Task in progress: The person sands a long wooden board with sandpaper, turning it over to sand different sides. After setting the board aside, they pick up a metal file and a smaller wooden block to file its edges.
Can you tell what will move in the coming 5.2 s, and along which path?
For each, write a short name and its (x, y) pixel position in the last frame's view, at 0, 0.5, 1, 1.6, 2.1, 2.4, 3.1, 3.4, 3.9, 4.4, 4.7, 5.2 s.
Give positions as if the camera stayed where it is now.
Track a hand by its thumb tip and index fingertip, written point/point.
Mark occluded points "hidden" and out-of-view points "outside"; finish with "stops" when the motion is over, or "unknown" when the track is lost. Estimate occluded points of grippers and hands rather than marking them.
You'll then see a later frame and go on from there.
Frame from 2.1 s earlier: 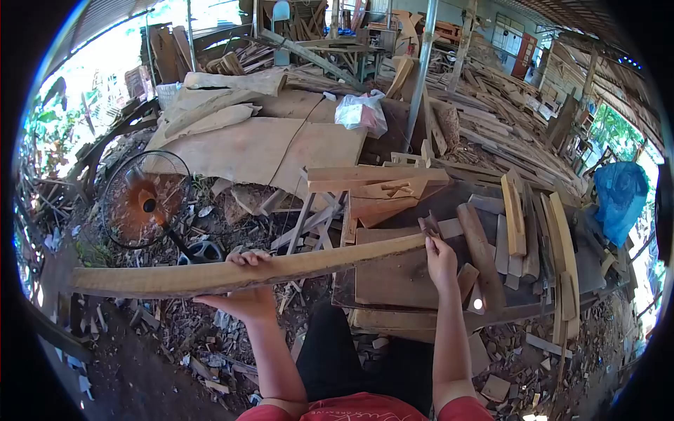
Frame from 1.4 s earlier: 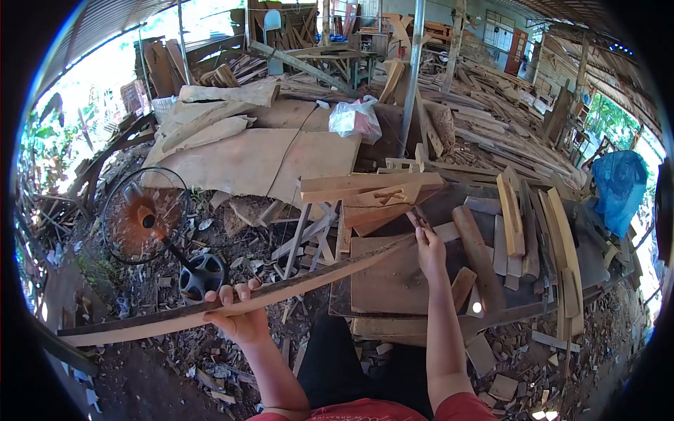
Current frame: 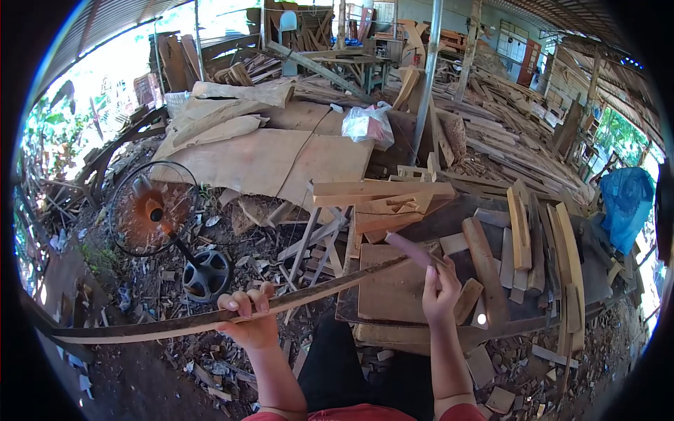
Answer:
long wooden board: (282, 302) (288, 302) (297, 304) (295, 300) (289, 299) (285, 300) (273, 298) (275, 302) (275, 301) (285, 305) (292, 303) (290, 298)
folded sandpaper: (411, 249) (392, 262) (381, 260) (396, 253) (376, 265) (439, 241) (419, 243) (420, 244) (420, 243) (420, 243) (367, 264) (407, 245)
left hand: (216, 332)/(234, 309) (214, 331)/(233, 308) (216, 338)/(239, 314) (211, 328)/(235, 305) (211, 328)/(233, 305) (212, 332)/(235, 308) (213, 323)/(236, 299) (212, 332)/(239, 303) (213, 332)/(239, 301) (216, 342)/(242, 313) (218, 342)/(241, 314) (215, 322)/(233, 295)
right hand: (432, 266)/(430, 260) (385, 295)/(403, 273) (379, 285)/(383, 268) (392, 273)/(393, 246) (380, 287)/(374, 265) (438, 248)/(433, 230) (427, 248)/(424, 240) (428, 251)/(426, 241) (429, 250)/(425, 244) (430, 249)/(415, 238) (381, 284)/(370, 258) (402, 266)/(405, 240)

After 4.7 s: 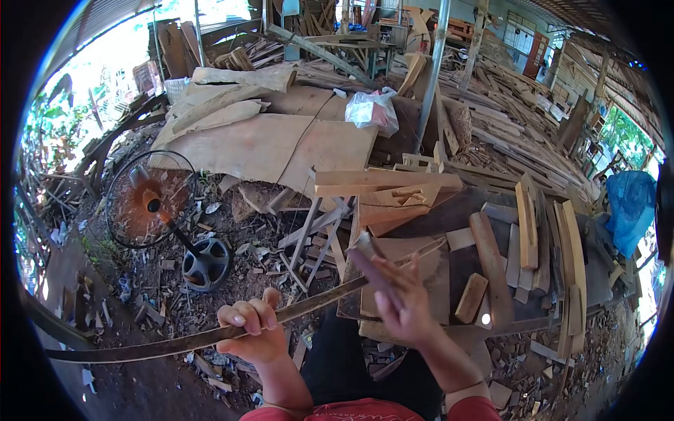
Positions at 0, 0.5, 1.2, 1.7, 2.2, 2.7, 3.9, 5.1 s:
long wooden board: (292, 310) (290, 303) (299, 292) (330, 302) (336, 307) (336, 308) (362, 292) (376, 302)
folded sandpaper: (373, 266) (415, 244) (412, 249) (388, 278) (434, 267) (448, 271) (426, 241) (433, 281)
left hand: (214, 353)/(238, 323) (210, 330)/(229, 301) (224, 310)/(233, 296) (244, 307)/(257, 301) (255, 313)/(265, 306) (257, 317)/(265, 306) (194, 403)/(174, 310) (215, 342)/(212, 309)
right hand: (388, 287)/(377, 260) (409, 266)/(413, 238) (403, 265)/(407, 239) (383, 300)/(386, 273) (427, 285)/(430, 261) (438, 284)/(447, 258) (416, 279)/(425, 253) (436, 306)/(431, 283)

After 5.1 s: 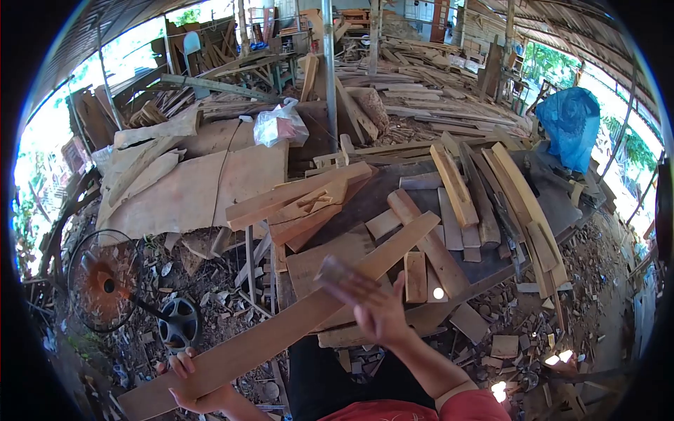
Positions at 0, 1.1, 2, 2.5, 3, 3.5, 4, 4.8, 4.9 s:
long wooden board: (300, 318) (302, 316) (311, 308) (303, 302) (293, 298) (297, 309) (295, 318) stops
folded sandpaper: (345, 281) (334, 290) (423, 227) (374, 258) (377, 238) (374, 238) (393, 228) (339, 259) (313, 283)
left hand: (172, 390)/(161, 363) (165, 385)/(163, 365) (167, 383)/(163, 362) (148, 399)/(145, 349) (144, 376)/(145, 345) (162, 396)/(161, 369) (161, 408)/(168, 387) (151, 397)/(165, 382) (147, 397)/(165, 384)
right hand: (361, 304)/(342, 285) (350, 305)/(342, 298) (429, 236)/(423, 223) (383, 284)/(374, 268) (383, 261)/(374, 245) (380, 261)/(369, 246) (401, 251)/(390, 233) (342, 291)/(333, 265) (336, 310)/(320, 288)

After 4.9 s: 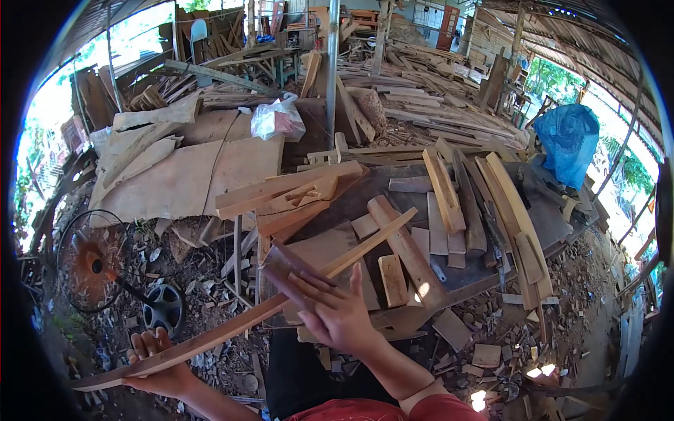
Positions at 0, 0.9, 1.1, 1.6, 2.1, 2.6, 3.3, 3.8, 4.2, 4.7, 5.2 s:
long wooden board: (272, 305) (259, 296) (262, 295) (253, 303) (245, 316) (245, 309) (236, 300) (253, 293) (255, 295) (253, 297) (252, 304)
folded sandpaper: (292, 274) (375, 226) (327, 247) (357, 227) (360, 227) (331, 234) (351, 235) (359, 234) (292, 262) (292, 260) (352, 226)
left hand: (124, 375)/(141, 363) (121, 373)/(113, 324) (126, 364)/(121, 325) (132, 365)/(124, 334) (133, 382)/(123, 345) (135, 367)/(125, 335) (135, 342)/(133, 317) (152, 343)/(165, 322) (155, 361)/(170, 325) (156, 351)/(174, 326) (152, 342)/(172, 321)
right hand: (313, 303)/(297, 279) (364, 248)/(371, 229) (321, 279)/(323, 252) (353, 250)/(351, 237) (362, 245)/(359, 237) (335, 259)/(334, 245) (357, 253)/(355, 242) (349, 256)/(357, 234) (294, 294)/(297, 286) (301, 284)/(286, 262) (345, 253)/(348, 240)

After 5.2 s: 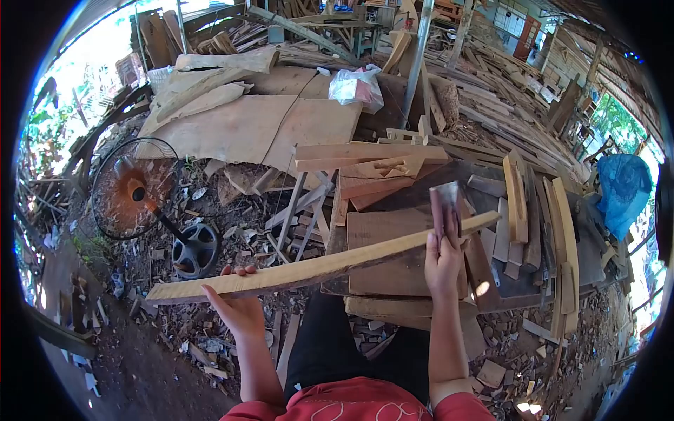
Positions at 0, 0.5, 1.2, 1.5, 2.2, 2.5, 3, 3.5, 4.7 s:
long wooden board: (326, 265) (328, 259) (330, 247) (330, 250) (345, 253) (347, 251) (352, 254) (351, 256) (342, 257)
folded sandpaper: (445, 210) (438, 206) (440, 202) (354, 237) (379, 234) (459, 206) (430, 215) (399, 225) (388, 231)
left hand: (199, 287)/(228, 268) (200, 283)/(233, 262) (223, 281)/(228, 273) (225, 284)/(230, 276) (264, 283)/(267, 277) (262, 282)/(262, 277) (273, 286)/(271, 280) (280, 289)/(276, 281) (261, 295)/(279, 276)
right hand: (433, 235)/(437, 223) (427, 230)/(436, 211) (442, 217)/(440, 211) (361, 262)/(365, 260) (378, 259)/(385, 260) (460, 216)/(459, 217) (427, 231)/(422, 249) (392, 252)/(399, 254) (382, 263)/(389, 243)

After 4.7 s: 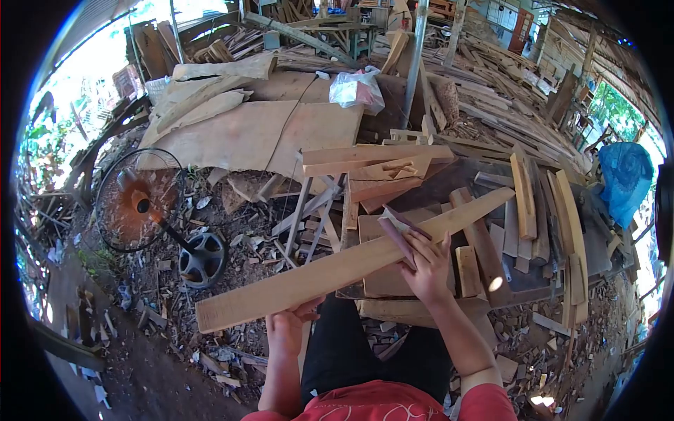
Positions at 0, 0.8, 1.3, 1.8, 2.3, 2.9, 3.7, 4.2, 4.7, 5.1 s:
long wooden board: (358, 261) (378, 232) (379, 240) (375, 243) (378, 244) (379, 242) (371, 249) (374, 247) (379, 248) (384, 242)
folded sandpaper: (401, 233) (407, 208) (347, 254) (447, 198) (448, 200) (445, 200) (455, 202) (412, 209) (403, 224) (462, 207)
left hand: (279, 304)/(295, 284) (214, 320)/(207, 291) (210, 320)/(217, 310) (207, 321)/(218, 313) (210, 322)/(219, 312) (218, 318)/(228, 308) (230, 313)/(249, 303) (238, 316)/(246, 300) (241, 322)/(250, 308) (228, 312)/(228, 271)
right hand: (397, 265)/(403, 244) (401, 242)/(410, 221) (342, 290)/(349, 262) (442, 212)/(440, 194) (438, 218)/(433, 203) (447, 219)/(441, 211) (448, 219)/(449, 211) (417, 227)/(413, 218) (405, 248)/(406, 231) (469, 221)/(464, 227)

